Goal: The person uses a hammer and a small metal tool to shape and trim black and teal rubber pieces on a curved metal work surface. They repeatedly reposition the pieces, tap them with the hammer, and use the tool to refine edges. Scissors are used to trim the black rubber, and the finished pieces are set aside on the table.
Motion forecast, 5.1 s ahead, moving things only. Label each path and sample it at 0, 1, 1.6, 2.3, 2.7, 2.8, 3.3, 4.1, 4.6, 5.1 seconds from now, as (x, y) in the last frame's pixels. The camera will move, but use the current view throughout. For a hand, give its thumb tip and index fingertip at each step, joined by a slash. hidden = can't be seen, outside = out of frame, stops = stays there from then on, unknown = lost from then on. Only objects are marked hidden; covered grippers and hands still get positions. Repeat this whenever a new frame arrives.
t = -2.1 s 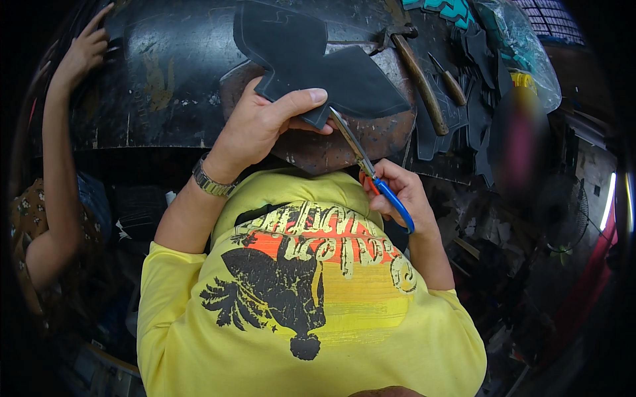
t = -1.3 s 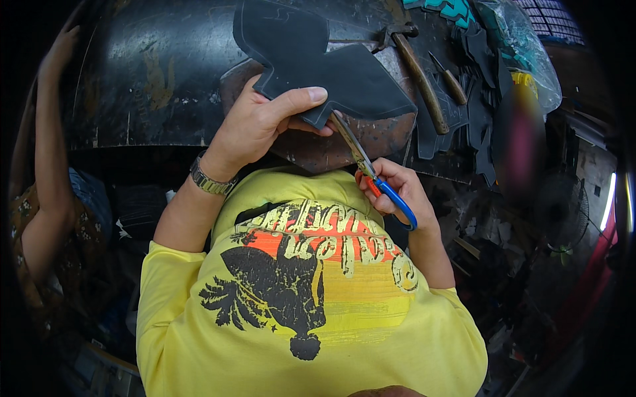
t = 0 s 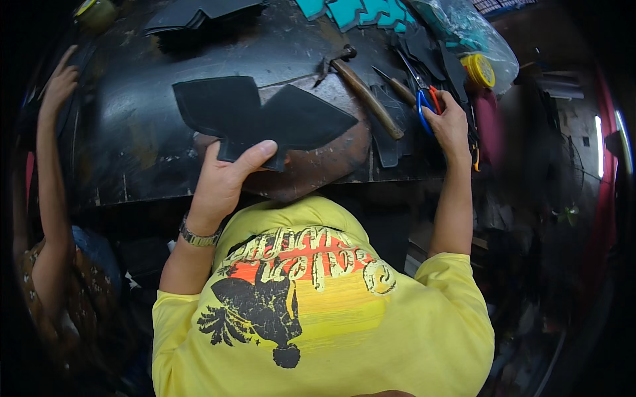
black and teal rubber piece: (260, 119) (290, 155) (291, 157) (285, 160) (292, 164) (292, 165) (292, 164) (295, 167) stops
awl with wooden handle: (399, 88) (399, 88) (399, 88) (399, 88) (399, 88) (399, 88) (399, 88) (382, 71) (372, 88) (365, 123)
left hand: (262, 145)/(271, 136) (285, 140)/(273, 100) (293, 131)/(286, 113) (283, 130)/(281, 104) (287, 135)/(282, 107) (289, 137)/(284, 108) (290, 140)/(287, 115) (291, 140)/(290, 114) (294, 139)/(292, 111) (298, 141)/(294, 115)
right hand: (418, 107)/(434, 97) (294, 128)/(294, 115) (298, 111)/(295, 93) (295, 110)/(291, 97) (301, 113)/(296, 105) (302, 114)/(296, 106) (304, 119)/(298, 108) (387, 81)/(385, 64) (360, 100)/(370, 77) (359, 133)/(362, 105)

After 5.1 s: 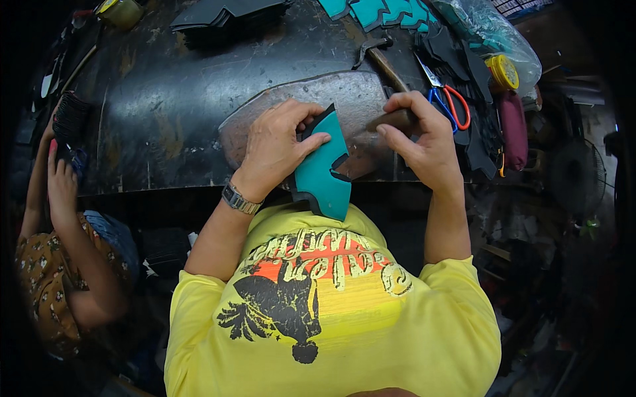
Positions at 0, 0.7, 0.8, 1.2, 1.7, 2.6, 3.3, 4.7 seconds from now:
awl with wooden handle: (390, 121) (396, 138) (386, 140) (385, 127) (386, 133) (379, 135) (379, 138) (370, 145)
left hand: (323, 138)/(319, 112) (316, 130)/(320, 114) (316, 131)/(322, 115) (316, 138)/(328, 123) (318, 144)/(330, 125) (317, 145)/(329, 126) (314, 148)/(317, 133) (311, 145)/(316, 131)
right hand: (383, 131)/(386, 102) (359, 136)/(366, 133) (350, 137)/(359, 133) (356, 120)/(361, 117) (356, 128)/(362, 123) (346, 129)/(353, 124) (345, 130)/(352, 126) (334, 136)/(340, 132)

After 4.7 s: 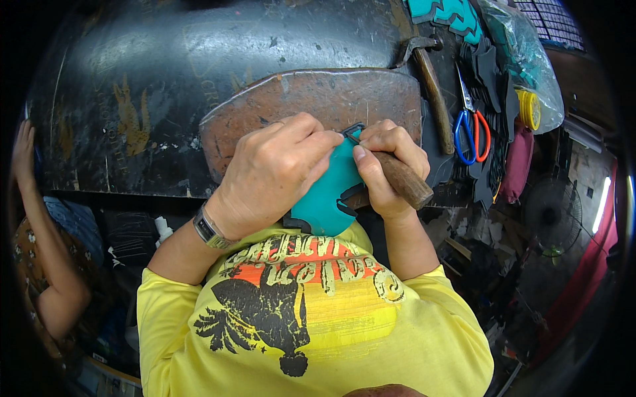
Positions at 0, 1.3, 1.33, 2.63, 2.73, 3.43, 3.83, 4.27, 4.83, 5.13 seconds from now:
black and teal rubber piece: (328, 187) (325, 190) (325, 190) (320, 181) (318, 181) (308, 177) stops
awl with wooden handle: (395, 173) (381, 183) (381, 182) (387, 164) (384, 163) (370, 184) (398, 179) (390, 177) (387, 181) (382, 180)
left hand: (321, 154)/(333, 140) (312, 155)/(317, 142) (314, 154)/(317, 142) (323, 141)/(322, 127) (324, 138)/(323, 124) (323, 139)/(323, 128) (323, 139)/(324, 130) stops
right hand: (353, 150)/(363, 149) (345, 158)/(355, 157) (346, 156)/(356, 156) (350, 139)/(358, 138) (352, 138)/(360, 138) (343, 152)/(351, 149) (359, 152)/(370, 150) (354, 151)/(364, 149) (351, 155)/(360, 150) (350, 152)/(356, 150)

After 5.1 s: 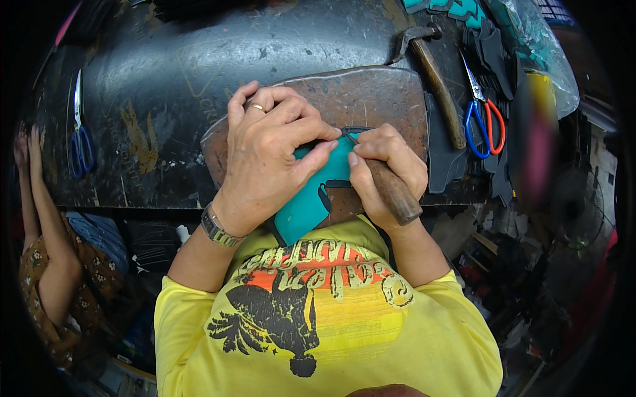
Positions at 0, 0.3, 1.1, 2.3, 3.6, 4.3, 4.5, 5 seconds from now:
black and teal rubber piece: (314, 183) (314, 183) (313, 184) (318, 186) (294, 184) (296, 186) stops
awl with wooden handle: (387, 182) (393, 180) (385, 182) (395, 179) (368, 189) stops
left hand: (326, 145)/(327, 136) (323, 146)/(327, 135) (326, 144)/(325, 136) (326, 150)/(326, 141) (289, 176)/(276, 139) (291, 151)/(281, 124) (294, 165)/(290, 131) (299, 151)/(293, 133)
right hand: (352, 155)/(357, 153) (355, 155)/(361, 149) (351, 153)/(356, 150) (355, 155)/(361, 151) (341, 160)/(347, 159) stops

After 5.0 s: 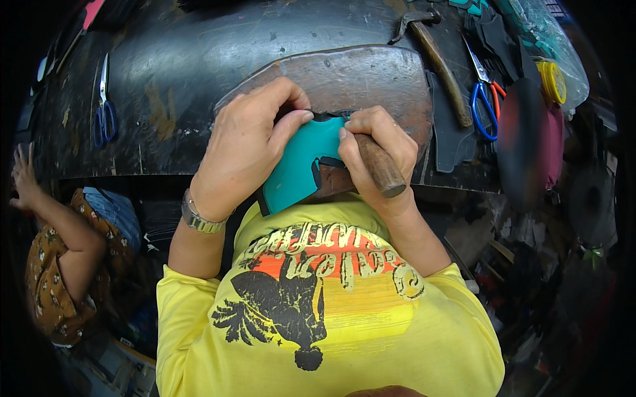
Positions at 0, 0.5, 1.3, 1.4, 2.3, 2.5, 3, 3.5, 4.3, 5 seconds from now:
black and teal rubber piece: (303, 157) (309, 161) (313, 169) (313, 169) (312, 166) (312, 166) (313, 169) (312, 170) (313, 169) (315, 164)
awl with wooden handle: (376, 161) (366, 170) (390, 164) (394, 162) (386, 163) (385, 164) (390, 161) (388, 164) (388, 162) (412, 135)
left hand: (304, 123)/(299, 105) (311, 138)/(322, 117) (315, 141)/(327, 123) (316, 141)/(328, 123) (317, 145)/(319, 122) (317, 146)/(319, 128) (317, 145)/(326, 128) (318, 144)/(324, 129) (321, 145)/(320, 134) (317, 138)/(319, 124)
right hand: (343, 135)/(353, 133) (343, 138)/(347, 134) (348, 140)/(356, 134) (349, 139)/(357, 133) (346, 137)/(351, 133) (345, 140)/(351, 134) (346, 140)/(353, 136) (346, 142)/(353, 138) (345, 139)/(350, 135) (362, 123)/(366, 117)

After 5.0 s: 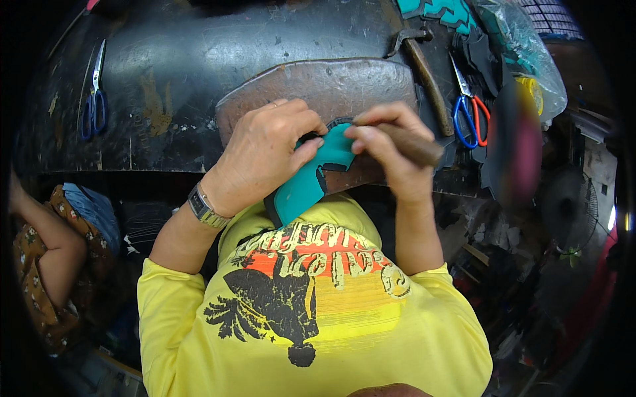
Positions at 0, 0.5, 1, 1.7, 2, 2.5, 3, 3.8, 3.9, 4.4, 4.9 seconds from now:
black and teal rubber piece: (310, 167) (312, 158) (314, 159) (315, 160) (324, 160) (329, 165) stops
awl with wooden handle: (402, 142) (435, 81) hidden hidden hidden hidden hidden hidden hidden hidden hidden
hammer with wooden handle: (423, 75) (423, 61) (411, 130) (429, 138) (431, 144) (394, 153) (399, 155) (415, 161) (390, 162) (407, 160) (390, 158)
left hand: (312, 142)/(316, 128) (314, 131)/(312, 120) (314, 132)/(311, 119) (313, 131)/(312, 118) (326, 134)/(323, 119) (322, 148)/(321, 137) (317, 151)/(323, 142) (316, 157)/(327, 145) (317, 155)/(328, 143) (318, 152)/(321, 144) (317, 141)/(312, 126)
right hand: (358, 130)/(361, 124) (430, 75)/(438, 71) (393, 159)/(400, 131) (406, 156)/(421, 124) (405, 165)/(422, 135) (383, 169)/(386, 145) (389, 174)/(395, 143) (392, 185)/(408, 156) (379, 182)/(383, 157) (384, 181)/(400, 153) (378, 178)/(381, 141)

